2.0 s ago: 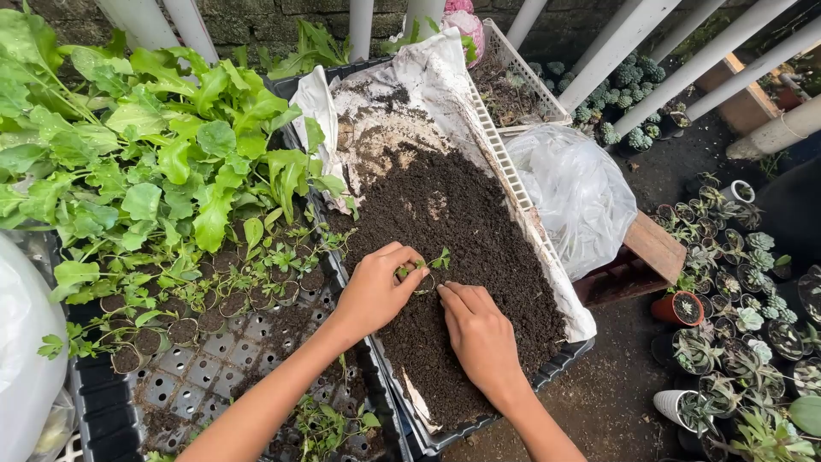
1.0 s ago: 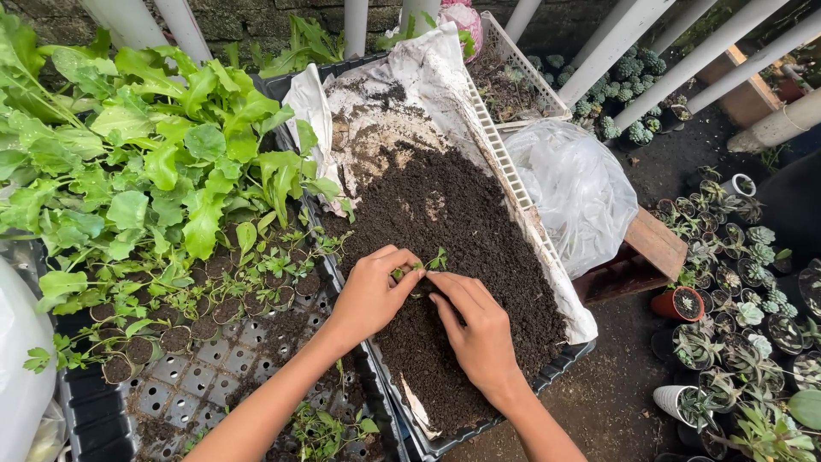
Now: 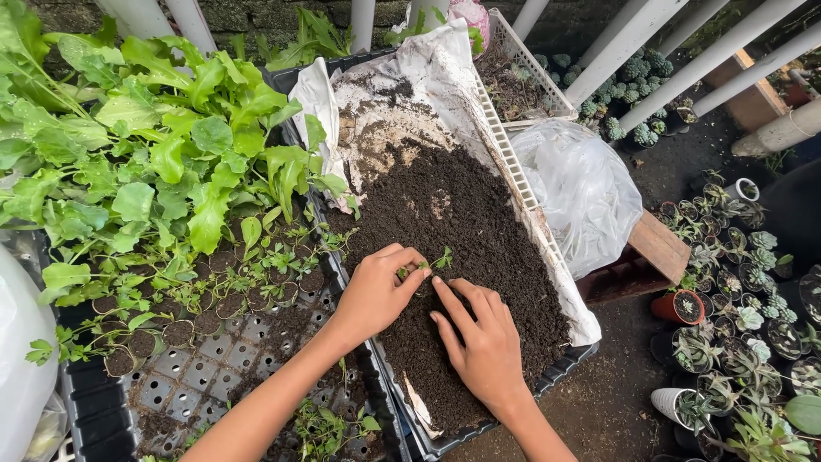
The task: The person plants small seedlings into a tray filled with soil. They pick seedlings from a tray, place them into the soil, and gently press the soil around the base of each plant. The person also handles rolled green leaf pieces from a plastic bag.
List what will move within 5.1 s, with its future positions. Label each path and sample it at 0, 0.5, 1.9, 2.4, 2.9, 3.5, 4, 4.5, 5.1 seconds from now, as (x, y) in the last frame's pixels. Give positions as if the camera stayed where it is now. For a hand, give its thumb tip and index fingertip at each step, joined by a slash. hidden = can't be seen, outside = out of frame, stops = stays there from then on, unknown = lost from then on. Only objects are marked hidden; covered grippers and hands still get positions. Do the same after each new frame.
right hand: (434, 314)/(437, 281) (427, 318)/(428, 282) (425, 320)/(421, 289) (433, 318)/(435, 284) (428, 324)/(431, 287) (454, 315)/(450, 298) (435, 316)/(441, 291) (452, 290)/(446, 282) (432, 318)/(435, 285)

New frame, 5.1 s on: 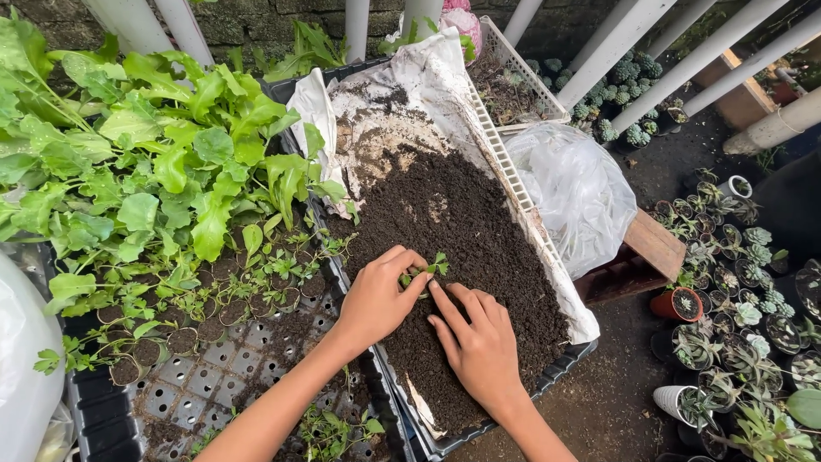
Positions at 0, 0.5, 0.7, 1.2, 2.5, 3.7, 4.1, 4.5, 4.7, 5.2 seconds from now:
right hand: (432, 318)/(434, 285) (433, 315)/(431, 282) (432, 316)/(431, 283) (430, 315)/(427, 284) (429, 320)/(429, 286) (450, 303)/(453, 295) (431, 295)/(426, 279) (429, 290)/(428, 274) (433, 297)/(430, 278) (425, 313)/(425, 284)

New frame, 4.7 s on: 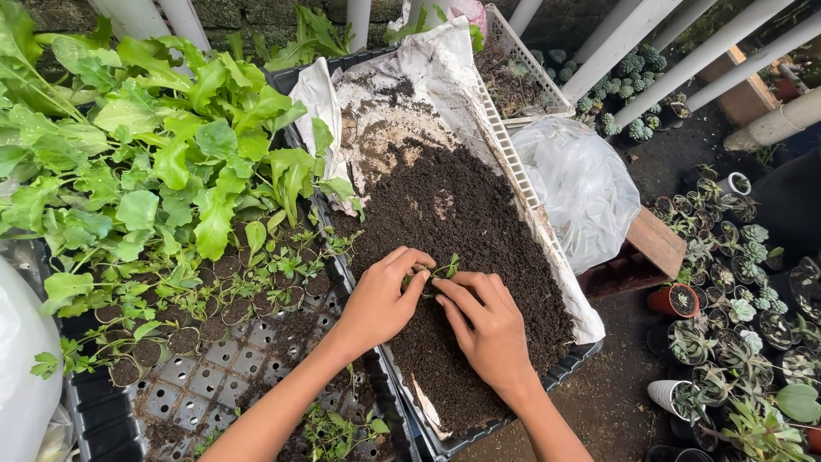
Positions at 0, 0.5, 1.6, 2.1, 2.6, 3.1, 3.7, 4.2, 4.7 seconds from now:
small green seedling: (437, 269) (438, 273) (435, 273) (431, 272) (421, 278) (297, 330) (316, 298) stops
soil-filled rolled leaf pot: (428, 289) (428, 289) (428, 289) (430, 288) (423, 296) (294, 354) (316, 316) (318, 309) (319, 308)
left hand: (426, 270)/(432, 267) (424, 272)/(432, 268) (427, 276)/(432, 266) (404, 294)/(400, 293) (376, 335)/(379, 333) (268, 399)/(270, 356) (295, 352)/(300, 316) stops
right hand: (441, 300)/(438, 280) (431, 315)/(433, 286) (448, 320)/(456, 295) (435, 302)/(441, 278) (424, 304)/(434, 283) (299, 372)/(303, 334) (327, 323)/(334, 310) (328, 315)/(338, 309) (328, 315)/(340, 304)

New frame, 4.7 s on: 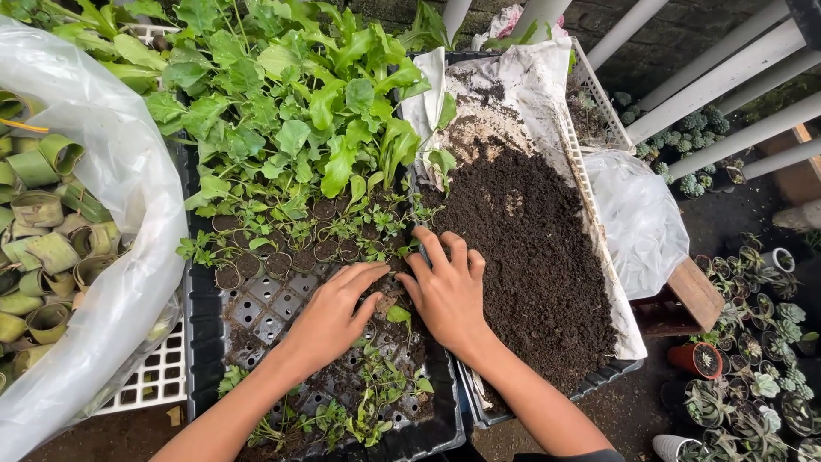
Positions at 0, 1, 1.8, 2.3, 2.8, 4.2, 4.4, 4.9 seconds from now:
rolled green leaf ring: hidden hidden hidden hidden hidden outside (128, 245) (394, 279)
left hand: (376, 294)/(387, 270) (367, 303)/(385, 279) (349, 304)/(388, 264) (368, 308)/(383, 265) (158, 301)/(150, 267) outside (88, 260)/(77, 232) (384, 301)/(390, 264)
right hand: (402, 274)/(416, 266) (401, 298)/(405, 272) (399, 303)/(403, 269) (395, 306)/(401, 266) (212, 328)/(192, 287) outside (127, 245)/(104, 220) (408, 294)/(403, 264)

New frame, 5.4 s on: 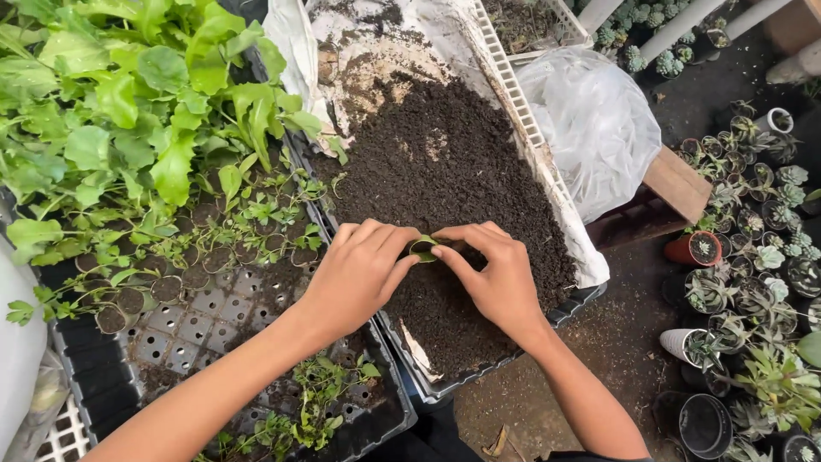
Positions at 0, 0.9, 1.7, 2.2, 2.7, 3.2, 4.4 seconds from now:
seedling with two leafy stems: hidden hidden hidden hidden hidden (225, 419) (247, 354)
left hand: (414, 259)/(419, 237) (427, 241)/(425, 236) (407, 266)/(396, 243) (278, 366)/(283, 357) (216, 402)/(229, 391) (218, 444)/(221, 418) (284, 384)/(297, 354)
right hand: (438, 247)/(436, 236) (444, 237)/(444, 240) (445, 252)/(450, 248) (324, 393)/(316, 383) (249, 447)/(254, 433) (251, 391)/(251, 393) (304, 388)/(289, 369)

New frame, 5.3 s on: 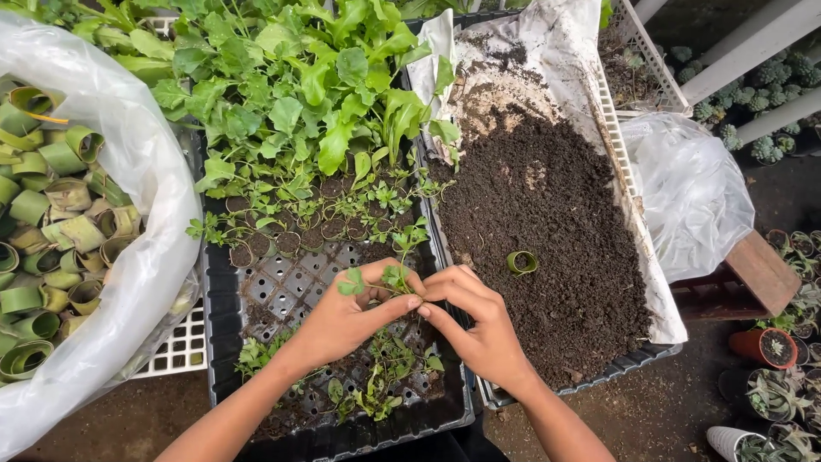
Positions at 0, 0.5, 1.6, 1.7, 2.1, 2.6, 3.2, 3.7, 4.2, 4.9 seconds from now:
seedling with two leafy stems: (395, 271) (452, 253) (532, 235) (534, 235) (539, 245) (530, 248) (528, 233) stops
left hand: (418, 296)/(424, 296) (469, 278)/(472, 271) (535, 250)/(538, 250) (540, 248)/(543, 248) (542, 256)/(543, 256) (527, 249)/(530, 249) (523, 243)/(528, 247) (520, 245)/(527, 247) (520, 243)/(525, 246) (523, 251)/(523, 244)
right hand: (420, 310)/(415, 306) (475, 297)/(471, 273) (574, 281)/(567, 263) (574, 280)/(566, 264) (572, 281)/(565, 265) (571, 270)/(564, 249) (553, 262)/(542, 239) (549, 262)/(538, 241) (544, 264)/(533, 239) (525, 291)/(531, 253)

